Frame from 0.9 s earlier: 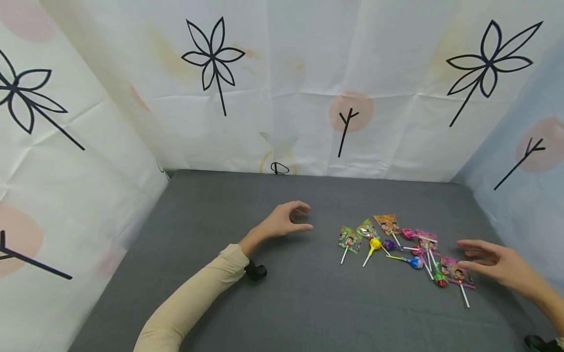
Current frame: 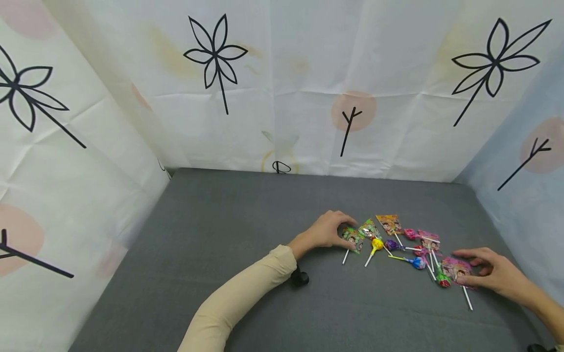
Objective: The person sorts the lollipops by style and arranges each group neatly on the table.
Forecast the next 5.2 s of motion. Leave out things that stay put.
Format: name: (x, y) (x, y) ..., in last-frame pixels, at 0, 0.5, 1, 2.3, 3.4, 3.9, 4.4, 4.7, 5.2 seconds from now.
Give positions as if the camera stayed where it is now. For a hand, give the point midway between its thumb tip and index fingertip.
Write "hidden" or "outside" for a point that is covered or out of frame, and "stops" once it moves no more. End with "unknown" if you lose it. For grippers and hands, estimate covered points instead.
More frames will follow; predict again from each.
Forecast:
green flat packet lollipop: (352, 241) (352, 241) (352, 241) (342, 230) (288, 201) (264, 199) (254, 199) (252, 203) (252, 204)
left hand: (356, 239) (356, 241) (356, 241) (347, 230) (289, 197) (264, 194) (253, 195) (250, 199) (250, 202)

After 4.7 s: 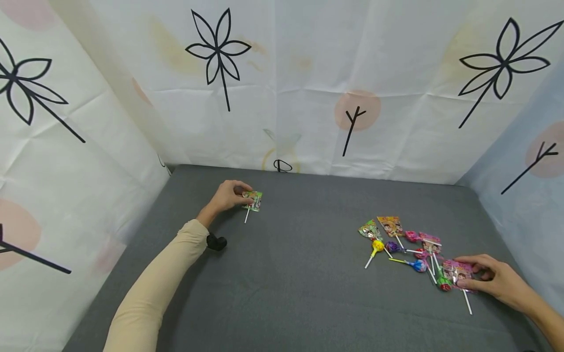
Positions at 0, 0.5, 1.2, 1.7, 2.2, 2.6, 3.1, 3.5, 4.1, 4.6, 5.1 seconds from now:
pink flat packet lollipop: (459, 275) (459, 274) (463, 272) (471, 260) (460, 231) (432, 224) (393, 215) (368, 210) (342, 204) (323, 202) (310, 202)
right hand: (457, 274) (457, 274) (461, 267) (468, 253) (460, 225) (435, 219) (397, 209) (372, 205) (342, 198) (323, 197) (310, 198)

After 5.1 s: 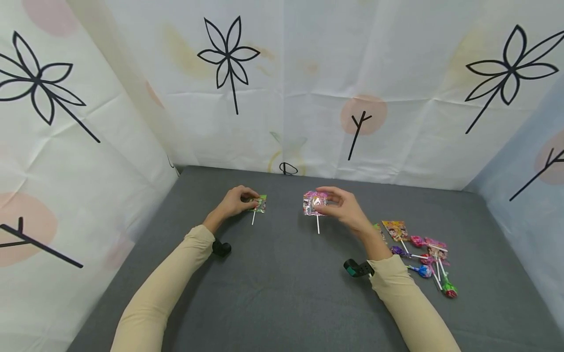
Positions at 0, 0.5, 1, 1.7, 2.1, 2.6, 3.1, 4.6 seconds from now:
pink flat packet lollipop: (316, 204) (301, 205) (288, 205) (277, 205) stops
right hand: (315, 200) (301, 199) (288, 200) (276, 200) (276, 200) (282, 198) (299, 197) (388, 218)

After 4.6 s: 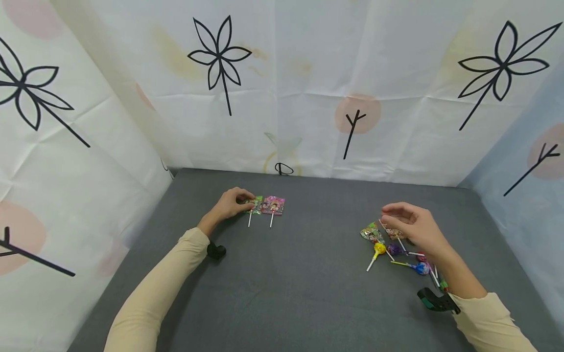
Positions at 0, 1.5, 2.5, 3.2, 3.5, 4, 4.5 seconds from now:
orange flat packet lollipop: (393, 232) (393, 228) (394, 229) (394, 227) (394, 228) (398, 216) (390, 212)
right hand: (384, 217) (394, 226) (390, 229) (392, 227) (394, 226) (400, 213) (391, 208)

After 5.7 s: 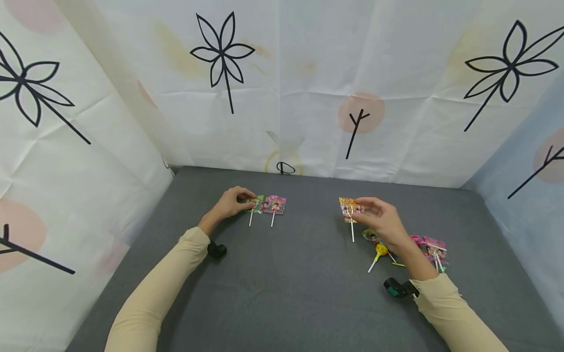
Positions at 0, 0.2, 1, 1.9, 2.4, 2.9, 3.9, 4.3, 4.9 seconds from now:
orange flat packet lollipop: (352, 210) (343, 211) (321, 206) (309, 205) (305, 207) (298, 208) stops
right hand: (355, 210) (346, 210) (323, 206) (310, 204) (306, 205) (297, 206) (294, 204) (294, 205) (304, 204)

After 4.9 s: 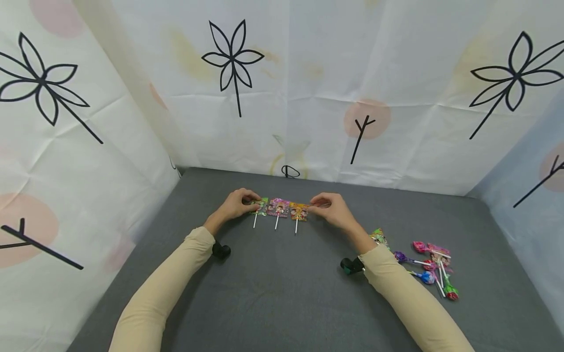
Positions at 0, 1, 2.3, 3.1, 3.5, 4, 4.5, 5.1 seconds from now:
right hand: (309, 207) (360, 216) (428, 235) (442, 242) (447, 244) (445, 251) (441, 256) (440, 254)

